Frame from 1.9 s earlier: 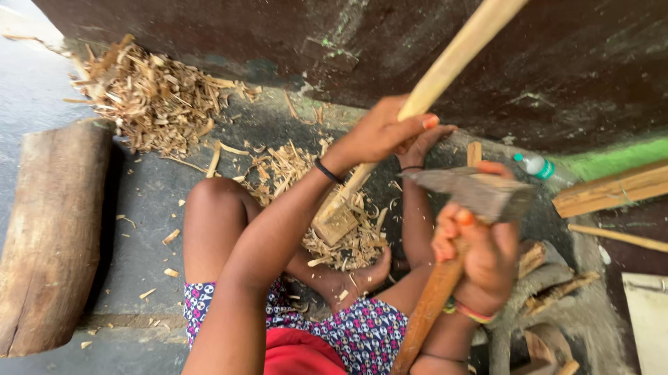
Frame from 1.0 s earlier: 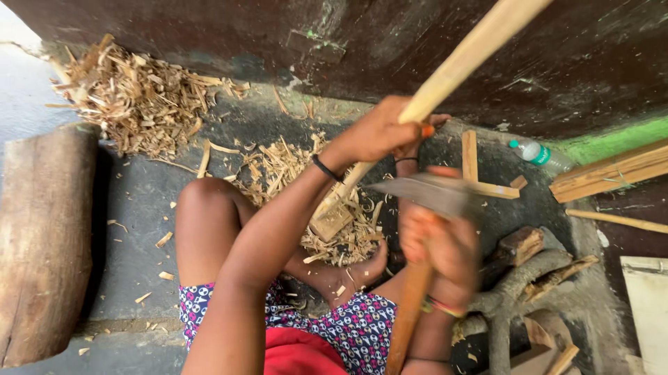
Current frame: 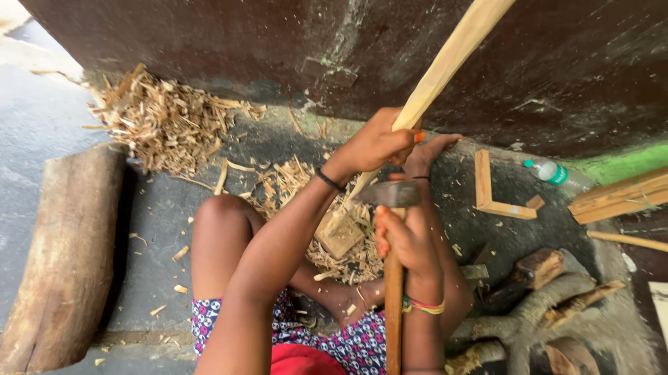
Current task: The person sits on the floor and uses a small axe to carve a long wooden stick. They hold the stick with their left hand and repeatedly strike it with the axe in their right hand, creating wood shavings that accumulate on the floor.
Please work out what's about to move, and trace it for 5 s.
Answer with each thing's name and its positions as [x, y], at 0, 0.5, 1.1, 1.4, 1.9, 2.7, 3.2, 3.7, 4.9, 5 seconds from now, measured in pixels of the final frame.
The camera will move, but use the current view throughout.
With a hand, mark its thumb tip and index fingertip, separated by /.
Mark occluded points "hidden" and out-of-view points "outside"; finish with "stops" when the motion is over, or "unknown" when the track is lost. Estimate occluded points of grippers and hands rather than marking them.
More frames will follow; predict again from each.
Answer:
long pale wooden stick: [417, 104] [413, 104] [421, 108] [420, 102] [419, 110] [413, 114] [428, 117] [415, 113] [376, 111] [373, 114]
small axe with wooden handle: [395, 255] [384, 253] [438, 272] [390, 260] [382, 262] [390, 260] [382, 265] [457, 280] [379, 262] [383, 266]
left hand: [411, 136]/[414, 143] [412, 123]/[419, 127] [422, 136]/[428, 136] [417, 131]/[420, 136] [416, 132]/[421, 135] [412, 136]/[414, 139] [426, 140]/[426, 141] [417, 130]/[417, 135] [383, 123]/[385, 126] [383, 125]/[385, 129]
right hand: [381, 210]/[390, 182] [373, 205]/[381, 179] [446, 231]/[461, 202] [377, 214]/[390, 182] [374, 212]/[384, 185] [374, 214]/[385, 187] [377, 220]/[388, 190] [466, 247]/[497, 204] [369, 219]/[375, 197] [374, 221]/[380, 197]

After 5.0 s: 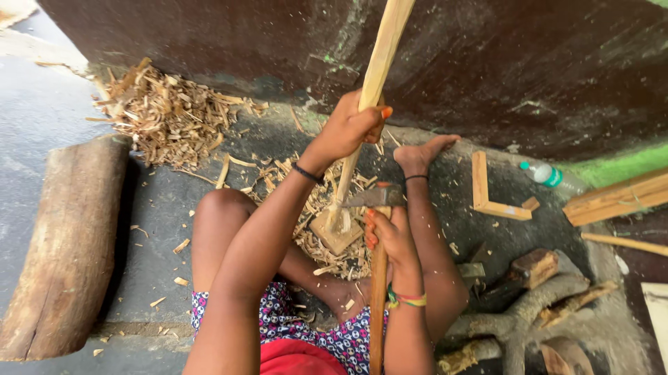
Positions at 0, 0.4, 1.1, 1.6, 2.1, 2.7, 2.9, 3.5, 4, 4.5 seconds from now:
long pale wooden stick: [367, 102] [358, 96] [424, 104] [422, 106] [428, 110] [430, 110] [432, 111] [415, 95] [423, 105] [432, 111]
small axe with wooden handle: [380, 256] [428, 258] [453, 270] [398, 248] [391, 250] [402, 249] [385, 252] [384, 248] [421, 256] [419, 248]
left hand: [378, 113]/[380, 117] [380, 95]/[375, 96] [436, 118]/[434, 111] [433, 125]/[431, 117] [439, 120]/[443, 119] [439, 128]/[437, 125] [440, 131]/[446, 114] [430, 104]/[432, 97] [437, 119]/[437, 111] [442, 127]/[444, 122]
right hand: [370, 212]/[377, 188] [428, 217]/[451, 173] [466, 224]/[489, 181] [385, 197]/[385, 179] [381, 195]/[383, 214] [396, 192]/[402, 184] [377, 207]/[377, 201] [374, 195]/[374, 203] [426, 211]/[443, 178] [419, 195]/[435, 158]

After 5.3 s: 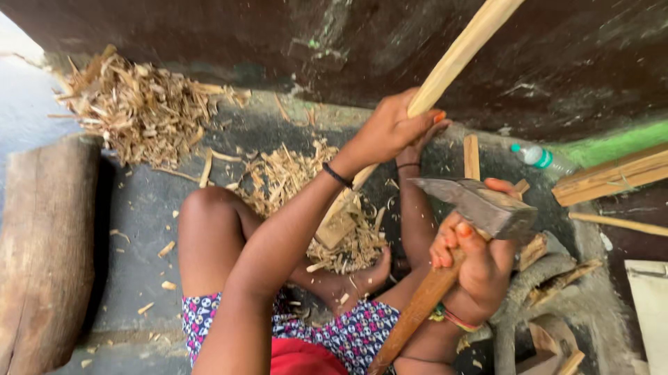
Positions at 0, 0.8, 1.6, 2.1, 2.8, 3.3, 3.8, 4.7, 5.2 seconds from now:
long pale wooden stick: [422, 104] [435, 110] [425, 112] [423, 105] [428, 107] [425, 106] [429, 100] [421, 99] [429, 105]
small axe with wooden handle: [451, 266] [397, 253] [382, 262] [432, 270] [403, 254] [451, 262] [411, 254] stops
left hand: [434, 116]/[437, 101] [451, 127]/[453, 115] [444, 120]/[448, 107] [442, 113]/[443, 105] [443, 118]/[445, 113] [443, 115]/[444, 109] [445, 110]/[452, 94] [437, 109]/[441, 103] [444, 117]/[442, 117]
right hand: [460, 225]/[482, 186] [394, 199]/[400, 187] [373, 212]/[370, 211] [437, 223]/[456, 186] [393, 197]/[400, 184] [460, 221]/[483, 182] [407, 205]/[419, 174] [422, 213]/[440, 180] [413, 212]/[424, 183]

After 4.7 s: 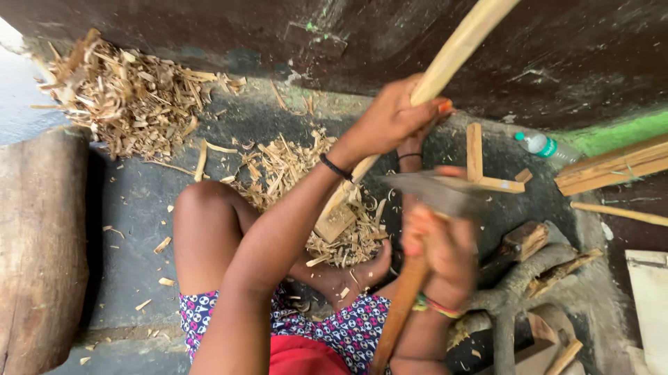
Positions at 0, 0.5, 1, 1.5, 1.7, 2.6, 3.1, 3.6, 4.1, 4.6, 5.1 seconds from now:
long pale wooden stick: [423, 96] [430, 102] [398, 97] [397, 105] [427, 123] [451, 115] [445, 120] [461, 117] [469, 125] [479, 128] [443, 111]
small axe with wooden handle: [420, 258] [415, 258] [398, 259] [377, 258] [378, 262] [373, 267] [417, 267] [411, 257] [464, 275] [533, 320] [445, 274]
left hand: [439, 106]/[443, 100] [447, 114]/[444, 114] [416, 109]/[416, 104] [419, 113]/[415, 118] [442, 139]/[439, 130] [520, 96]/[522, 66] [507, 104]/[518, 49] [522, 109]/[518, 87] [516, 125]/[512, 105] [522, 133]/[523, 110] [471, 121]/[461, 113]
right hand: [423, 214]/[441, 179] [413, 212]/[425, 182] [390, 213]/[398, 189] [363, 209]/[367, 207] [363, 206]/[368, 206] [357, 214]/[362, 203] [417, 208]/[415, 199] [415, 197]/[413, 191] [489, 220]/[505, 171] [586, 288]/[596, 200] [444, 222]/[442, 205]

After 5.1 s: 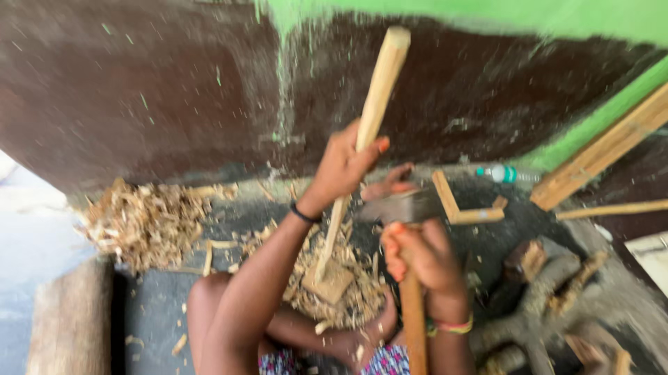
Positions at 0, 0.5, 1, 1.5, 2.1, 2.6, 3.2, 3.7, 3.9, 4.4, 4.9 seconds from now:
long pale wooden stick: [364, 141] [364, 132] [370, 135] [374, 134] [379, 135] [380, 133] [380, 115] [382, 130] [390, 135] [388, 134] [377, 125]
small axe with wooden handle: [409, 271] [385, 256] [448, 275] [421, 259] [406, 260] [380, 268] [377, 254] [425, 260] [380, 273] [433, 271] [397, 265]
left hand: [385, 141]/[379, 138] [387, 126]/[381, 124] [392, 132]/[388, 113] [395, 133]/[394, 114] [400, 132]/[399, 119] [397, 133]/[401, 112] [402, 119]/[398, 101] [407, 130]/[404, 118] [411, 135]/[410, 122] [415, 134]/[409, 120] [400, 124]/[398, 112]
right hand: [392, 225]/[390, 214] [368, 209]/[364, 201] [460, 233]/[461, 178] [414, 211]/[419, 166] [399, 207]/[403, 170] [368, 214]/[369, 226] [362, 196]/[361, 212] [428, 215]/[437, 168] [369, 217]/[369, 235] [441, 232]/[451, 179] [386, 217]/[388, 204]

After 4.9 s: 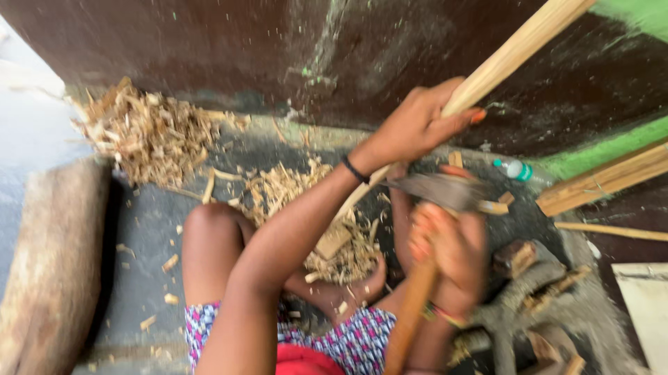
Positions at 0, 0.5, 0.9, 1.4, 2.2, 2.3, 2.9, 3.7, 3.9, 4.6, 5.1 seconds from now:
long pale wooden stick: [449, 112] [442, 116] [438, 108] [443, 115] [462, 129] [463, 128] [453, 116] [443, 115] [434, 117] [420, 105] [434, 115]
small axe with wooden handle: [428, 258] [389, 258] [443, 267] [423, 255] [443, 259] [426, 260] [439, 269] [389, 259] [403, 260] [393, 261] [381, 264]
left hand: [476, 117]/[474, 104] [466, 120]/[465, 101] [462, 108]/[465, 97] [470, 122]/[472, 98] [495, 135]/[488, 124] [493, 136]/[491, 122] [484, 119]/[487, 100] [482, 113]/[482, 95] [469, 111]/[473, 90] [456, 92]/[457, 75] [475, 104]/[470, 96]
right hand: [429, 208]/[433, 197] [385, 213]/[383, 215] [458, 226]/[476, 183] [424, 198]/[430, 170] [452, 209]/[465, 174] [438, 213]/[445, 186] [456, 229]/[470, 190] [389, 204]/[390, 221] [404, 209]/[406, 200] [388, 207]/[388, 216] [374, 216]/[375, 210]

